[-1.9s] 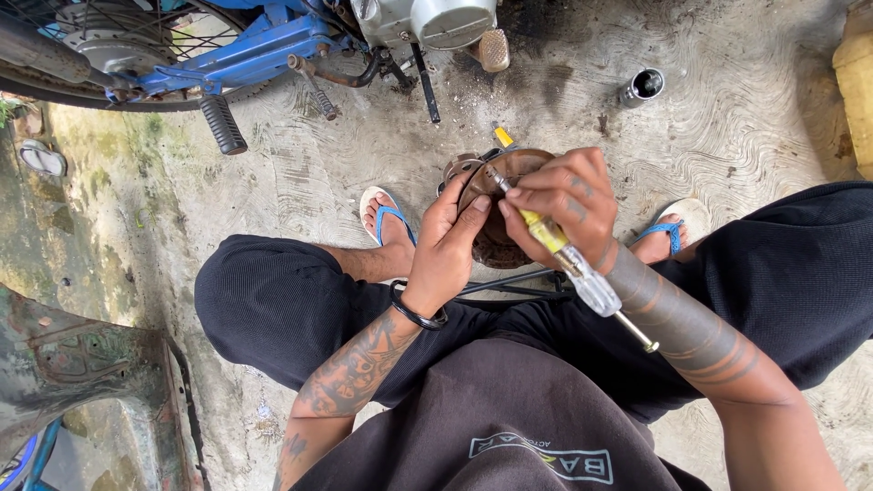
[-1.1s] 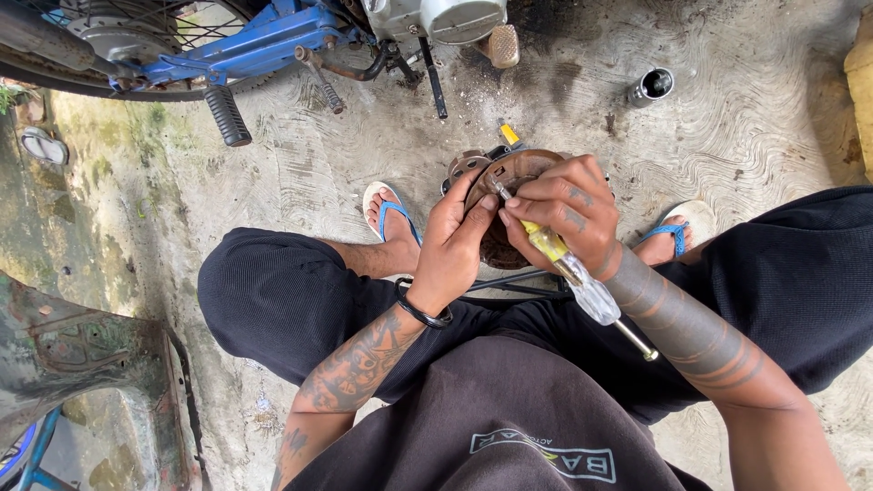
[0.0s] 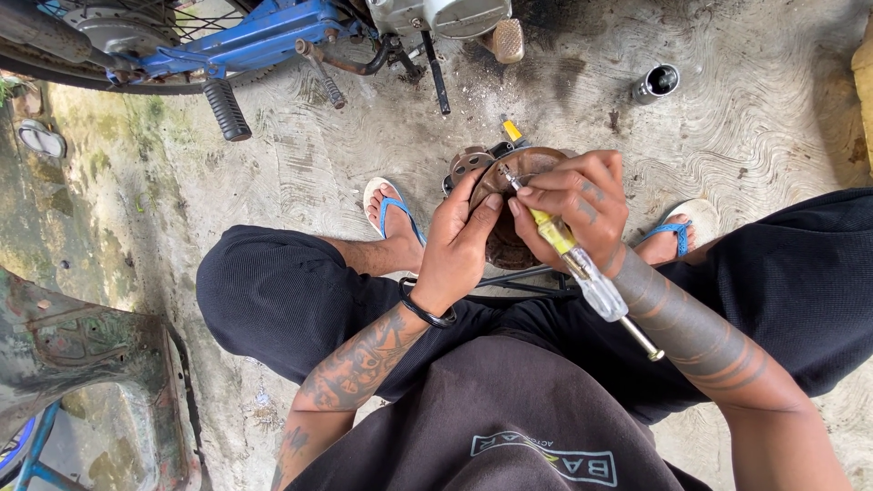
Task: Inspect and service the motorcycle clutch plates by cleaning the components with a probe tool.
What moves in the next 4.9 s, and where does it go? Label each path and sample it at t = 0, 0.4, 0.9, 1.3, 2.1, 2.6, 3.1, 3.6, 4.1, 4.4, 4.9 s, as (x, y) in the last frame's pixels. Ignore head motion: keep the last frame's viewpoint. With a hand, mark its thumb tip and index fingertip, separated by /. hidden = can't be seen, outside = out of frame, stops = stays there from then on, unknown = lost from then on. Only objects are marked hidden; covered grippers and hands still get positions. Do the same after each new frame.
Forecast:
yellow and clear screwdriver probe: (576, 259) (574, 267) (578, 260) (571, 270) (593, 248) (605, 243) (601, 250) (604, 246) (620, 240) (624, 238) (603, 252)
right hand: (513, 197)/(517, 199) (509, 209)/(513, 209) (509, 202)/(516, 203) (517, 200)/(522, 202) (518, 189)/(532, 194) (526, 180)/(536, 186) (522, 185)/(534, 191) (524, 181)/(537, 187) (532, 176)/(543, 183) (531, 178)/(545, 185) (520, 191)/(533, 198)

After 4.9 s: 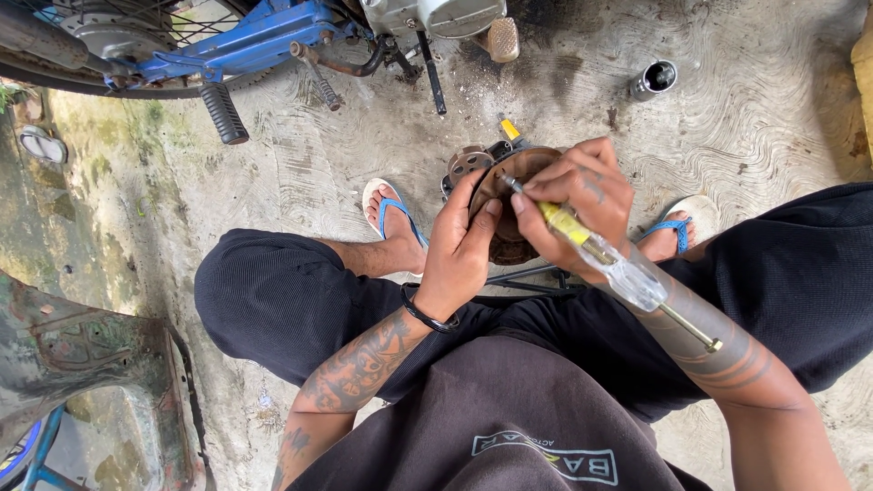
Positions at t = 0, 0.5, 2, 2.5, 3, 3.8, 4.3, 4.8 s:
yellow and clear screwdriver probe: (597, 251) (582, 268) (582, 276) (592, 266) (612, 233) (621, 218) (628, 215) (628, 215)
right hand: (513, 192)/(526, 198) (502, 205)/(514, 209) (499, 213)/(512, 216) (507, 204)/(520, 210) (513, 191)/(525, 197) (523, 172)/(538, 186) (518, 181)/(537, 196) (520, 181)/(541, 195)

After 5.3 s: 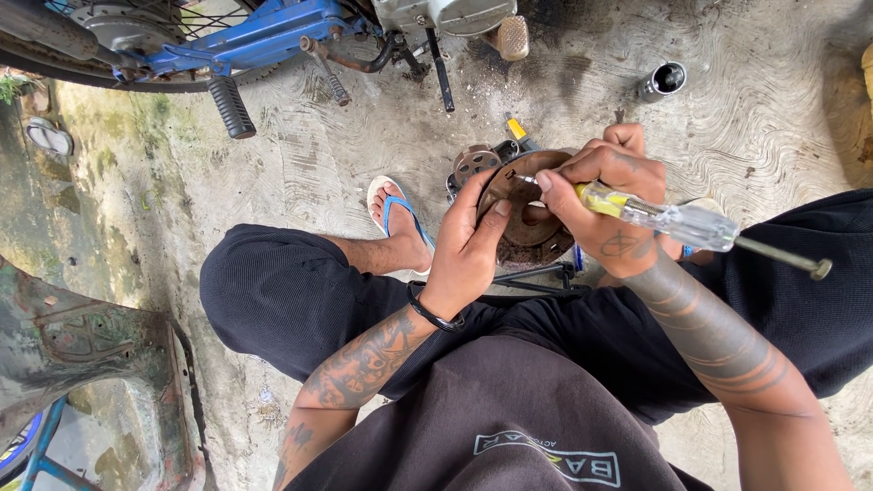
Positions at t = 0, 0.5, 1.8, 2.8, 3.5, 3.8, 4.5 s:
round rusty brown clutch plate: (529, 200) (522, 190) stops
yellow and clear screwdriver probe: (644, 214) (595, 262) (597, 259) (594, 258) (600, 251) (593, 266) (588, 271)
left hand: (497, 196)/(512, 164) (485, 194)/(496, 157) (482, 193)/(486, 153) stops
right hand: (534, 173)/(552, 188) (513, 204)/(528, 204) (517, 196)/(535, 199) (515, 196)/(531, 197) (517, 194)/(532, 190) (524, 195)/(535, 199) (531, 192)/(537, 196)

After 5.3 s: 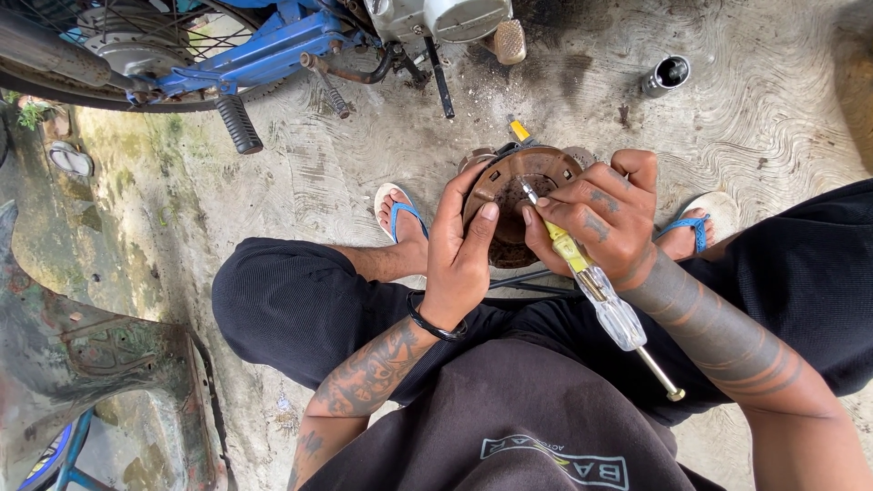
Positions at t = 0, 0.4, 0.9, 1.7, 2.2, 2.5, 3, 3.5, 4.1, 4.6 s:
left hand: (481, 201)/(480, 159) (479, 202)/(480, 159) (482, 202)/(481, 159) (483, 204)/(483, 160) (485, 203)/(484, 159) (479, 202)/(476, 155) (482, 203)/(478, 157) (486, 206)/(488, 162) (491, 211)/(495, 168) (490, 209)/(494, 166)
right hand: (530, 204)/(536, 210) (530, 202)/(538, 209) (529, 200)/(537, 207) (528, 204)/(536, 211) (526, 204)/(532, 213) (523, 209)/(533, 214) (508, 214)/(522, 217) stops

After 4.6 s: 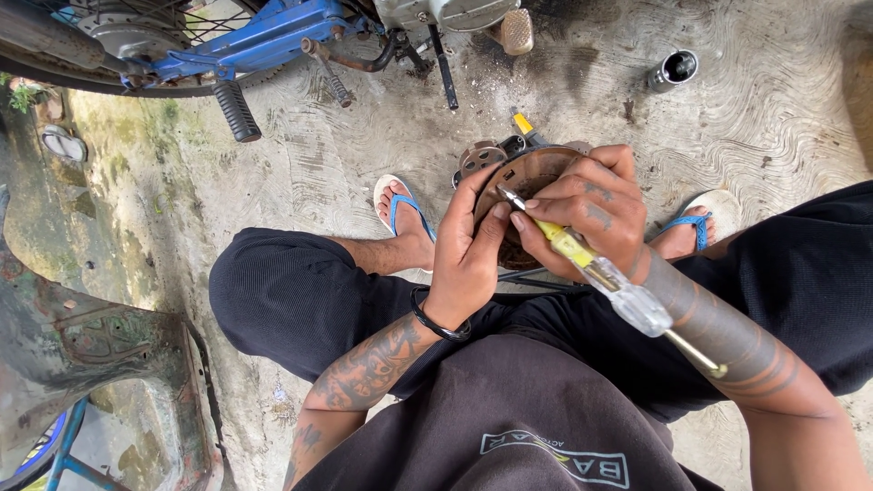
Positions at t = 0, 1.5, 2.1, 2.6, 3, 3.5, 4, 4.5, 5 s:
round rusty brown clutch plate: (532, 196) (531, 191) (538, 196) (541, 197) (556, 199) (622, 156) (602, 188) (532, 77) (539, 19)
yellow and clear screwdriver probe: (602, 273) (587, 287) (581, 289) (590, 274) (693, 171) (780, 213) outside outside (837, 168)
left hand: (497, 203)/(501, 160) (490, 225)/(491, 153) (503, 220)/(504, 152) (510, 216)/(509, 150) (527, 200)/(531, 148) (604, 234)/(588, 140) (583, 211)/(576, 168) (502, 116)/(508, 78) (524, 81)/(520, 48)
right hand: (519, 211)/(527, 215) (519, 220)/(525, 223) (513, 215)/(519, 221) (537, 194)/(546, 200) (588, 132)/(596, 110) (703, 134)/(720, 121) (828, 190)/(850, 171) (849, 219)/outside (678, 101)/(701, 89)

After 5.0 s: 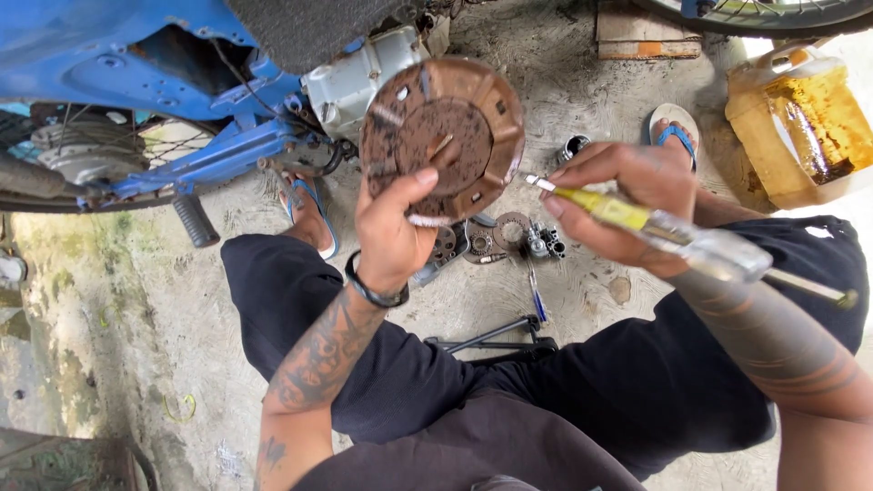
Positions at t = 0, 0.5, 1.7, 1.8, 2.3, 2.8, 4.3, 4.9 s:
round rusty brown clutch plate: (442, 140) (429, 137) (409, 141) (409, 139) (409, 139) (416, 140) stops
yellow and clear screwdriver probe: (666, 232) (604, 199) (584, 192) (586, 191) (591, 190) (599, 194) (603, 188) (607, 183)
left hand: (440, 185)/(431, 162) (438, 191)/(421, 170) (418, 186)/(392, 163) (447, 186)/(410, 173) (400, 176)/(357, 131) (405, 178)/(359, 137) (435, 185)/(418, 179) (422, 172)/(386, 162)
right hand: (551, 195)/(565, 184) (514, 174)/(531, 153) (492, 171)/(508, 150) (493, 171)/(510, 152) (495, 168)/(511, 149) (502, 170)/(519, 149) (507, 160)/(525, 140) (507, 156)/(525, 135)

